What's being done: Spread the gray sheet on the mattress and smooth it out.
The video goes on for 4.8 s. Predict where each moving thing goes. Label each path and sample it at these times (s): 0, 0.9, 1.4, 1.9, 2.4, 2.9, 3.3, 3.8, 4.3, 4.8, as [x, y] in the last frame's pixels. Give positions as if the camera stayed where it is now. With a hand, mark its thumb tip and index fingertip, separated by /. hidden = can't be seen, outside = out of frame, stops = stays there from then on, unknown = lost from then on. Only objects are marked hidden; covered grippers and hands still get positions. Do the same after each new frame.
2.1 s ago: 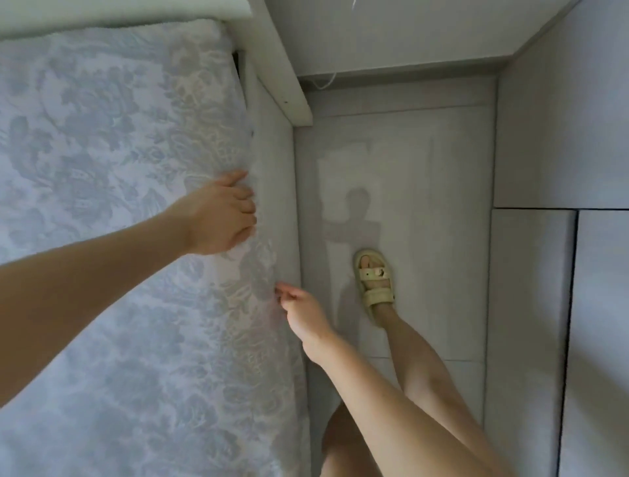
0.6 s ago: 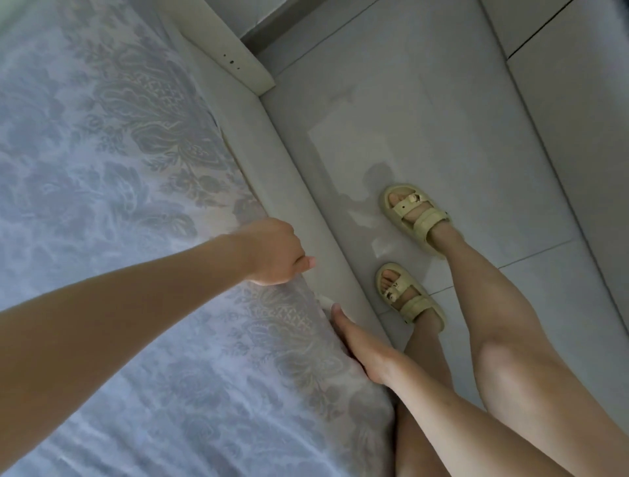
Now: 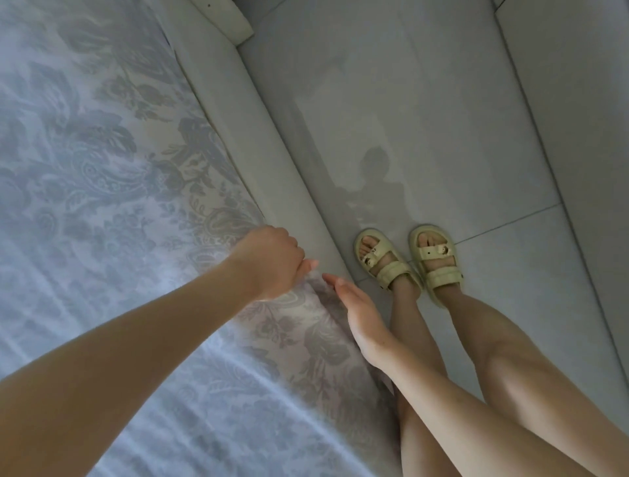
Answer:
gray floral sheet: [128, 236] [152, 308] [143, 428] [183, 373] [251, 430] outside outside outside outside outside
left hand: [320, 254]/[293, 258] [305, 314]/[292, 299] [316, 330]/[302, 301] [360, 344]/[327, 341] [386, 408]/[349, 406] [396, 463]/[360, 426] [409, 441]/[376, 441] outside outside outside
right hand: [334, 281]/[317, 278] [349, 318]/[308, 351] [316, 332]/[288, 353] [402, 382]/[373, 391] [389, 439]/[364, 427] [377, 450]/[352, 461] outside outside outside outside

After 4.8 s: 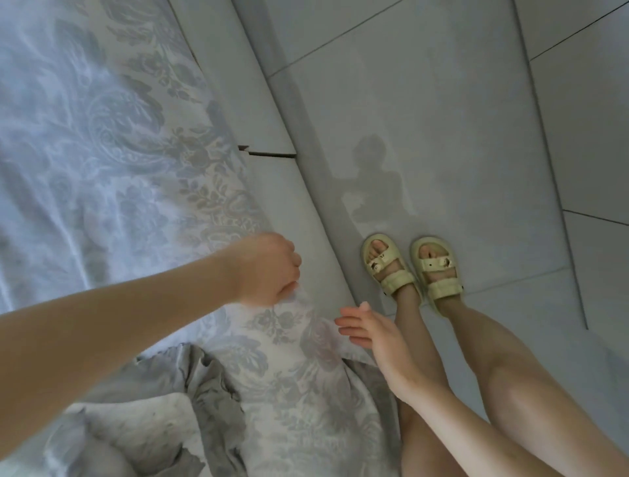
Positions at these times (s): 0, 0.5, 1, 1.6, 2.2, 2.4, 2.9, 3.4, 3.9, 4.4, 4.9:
gray floral sheet: [138, 207] [164, 256] [170, 239] [163, 274] [213, 307] [236, 304] [251, 375] [279, 390] [294, 413] [307, 461] outside
left hand: [309, 276]/[292, 277] [323, 312]/[298, 316] [306, 323]/[273, 316] [357, 372]/[333, 347] [378, 399]/[321, 401] [377, 417]/[317, 419] [380, 425]/[318, 406] outside/[368, 463] outside outside outside
right hand: [361, 304]/[338, 313] [312, 361]/[301, 331] [295, 381]/[274, 351] [357, 371]/[314, 402] [382, 468]/[355, 434] [372, 446]/[339, 449] [348, 429]/[315, 446] [411, 470]/outside outside outside outside

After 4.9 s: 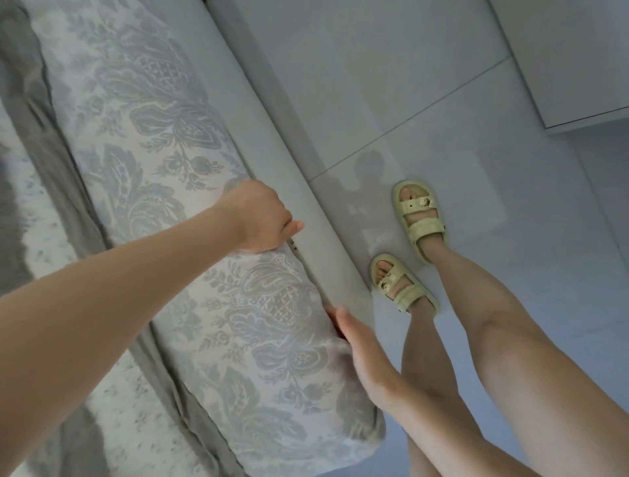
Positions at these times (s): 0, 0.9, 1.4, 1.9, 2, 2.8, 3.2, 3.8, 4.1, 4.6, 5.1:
gray floral sheet: [226, 275] [231, 270] hidden hidden hidden hidden hidden hidden hidden outside outside
left hand: [310, 218]/[286, 221] [192, 212]/[173, 184] [205, 292]/[232, 260] unknown
right hand: [341, 298]/[308, 310] [323, 306]/[304, 334] [158, 115]/[208, 159] unknown

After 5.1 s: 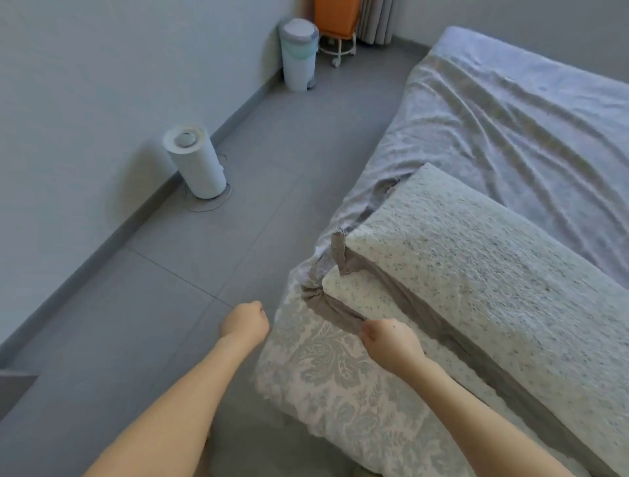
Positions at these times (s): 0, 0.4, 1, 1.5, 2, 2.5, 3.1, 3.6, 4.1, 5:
gray floral sheet: [531, 148] [531, 148] [531, 148] [531, 148] [526, 110] [454, 136] [461, 128] [471, 120] [495, 127] [537, 103]
left hand: [257, 308]/[258, 313] [206, 197]/[209, 206] [311, 101]/[312, 108] [448, 145]/[447, 151] [382, 146]/[369, 150] [379, 152]/[375, 152] [369, 137]/[364, 137] [381, 121]/[372, 119] [415, 96]/[405, 105] [444, 42]/[433, 48]
right hand: [365, 327]/[366, 339] [312, 228]/[310, 242] [402, 208]/[416, 236] [442, 245]/[448, 292] [381, 173]/[367, 170] [356, 198]/[353, 195] [355, 183]/[347, 176] [382, 145]/[369, 145] [397, 120]/[408, 124] [458, 68]/[451, 82]

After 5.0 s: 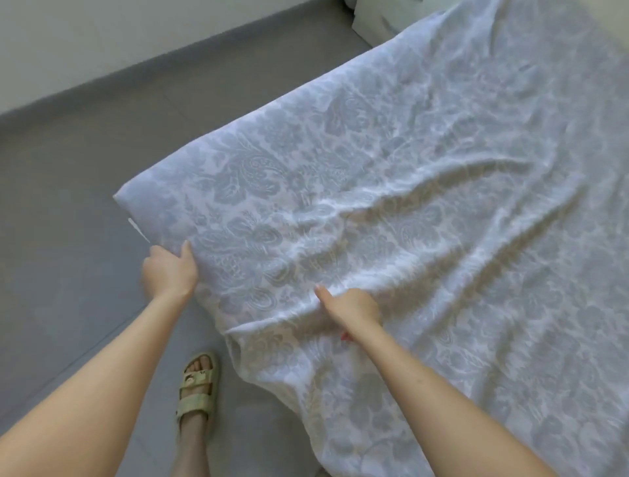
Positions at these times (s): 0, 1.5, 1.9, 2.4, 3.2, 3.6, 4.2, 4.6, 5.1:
gray floral sheet: [462, 216] [425, 257] [413, 240] [417, 249] [448, 279] [448, 279] [604, 302] [523, 210] [523, 210]
left hand: [183, 240]/[166, 259] [156, 185]/[157, 192] [132, 178]/[141, 179] [141, 184]/[136, 177] [391, 372]/[390, 357] outside outside outside/[613, 436] outside
right hand: [317, 283]/[337, 312] [253, 288]/[255, 283] [233, 240]/[245, 270] [263, 264]/[258, 277] [473, 430]/[496, 412] outside outside outside outside

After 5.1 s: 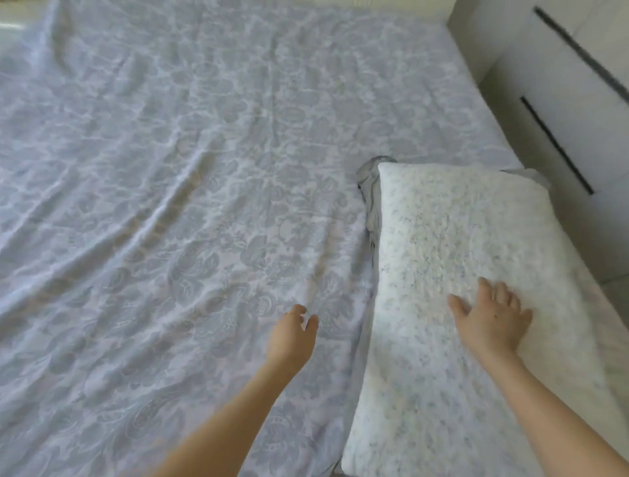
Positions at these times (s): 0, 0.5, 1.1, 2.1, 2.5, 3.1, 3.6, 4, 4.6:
gray floral sheet: [226, 177] [226, 177] [226, 177] [226, 177] [226, 177] [226, 177] [470, 303] [480, 349] [507, 352]
white pillow with gray ruffle: [477, 315] [465, 291] [315, 343] [327, 304] stops
white pillow with gray ruffle: outside outside outside [461, 337] [471, 338] [203, 296] [224, 292] stops
left hand: [316, 310]/[304, 302] [436, 258]/[392, 248] [257, 286]/[235, 270] [445, 311]/[402, 298] [442, 297]/[412, 281] [152, 243]/[133, 212] [425, 437]/[430, 405] [438, 463]/[444, 436] outside/[494, 446]
right hand: [454, 298]/[482, 284] [518, 273]/[547, 286] [394, 289]/[404, 300] [530, 330]/[569, 321] [567, 314]/[565, 304] [360, 331]/[366, 314] outside outside outside

